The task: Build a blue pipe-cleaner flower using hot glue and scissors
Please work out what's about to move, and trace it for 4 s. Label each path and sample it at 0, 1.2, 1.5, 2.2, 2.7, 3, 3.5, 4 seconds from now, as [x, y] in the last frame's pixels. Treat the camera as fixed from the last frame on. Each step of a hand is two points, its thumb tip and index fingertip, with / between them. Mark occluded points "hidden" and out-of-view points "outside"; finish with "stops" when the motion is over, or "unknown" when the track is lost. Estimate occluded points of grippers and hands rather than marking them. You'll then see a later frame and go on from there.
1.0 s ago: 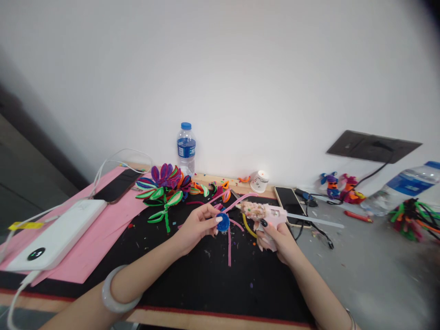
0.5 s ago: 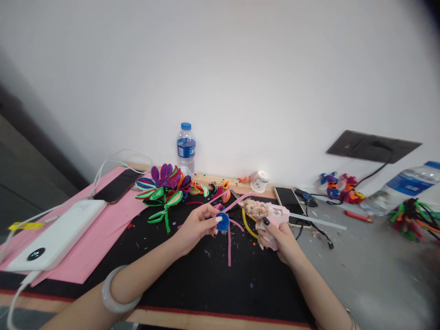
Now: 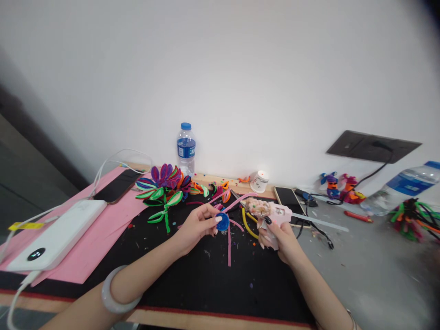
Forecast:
pink hot glue gun: [272, 214] [274, 213] [271, 215] [278, 212] [281, 211] stops
right hand: [267, 220]/[261, 222] [269, 219]/[262, 219] [265, 220]/[260, 224] [272, 218]/[266, 218] [274, 217]/[268, 220] stops

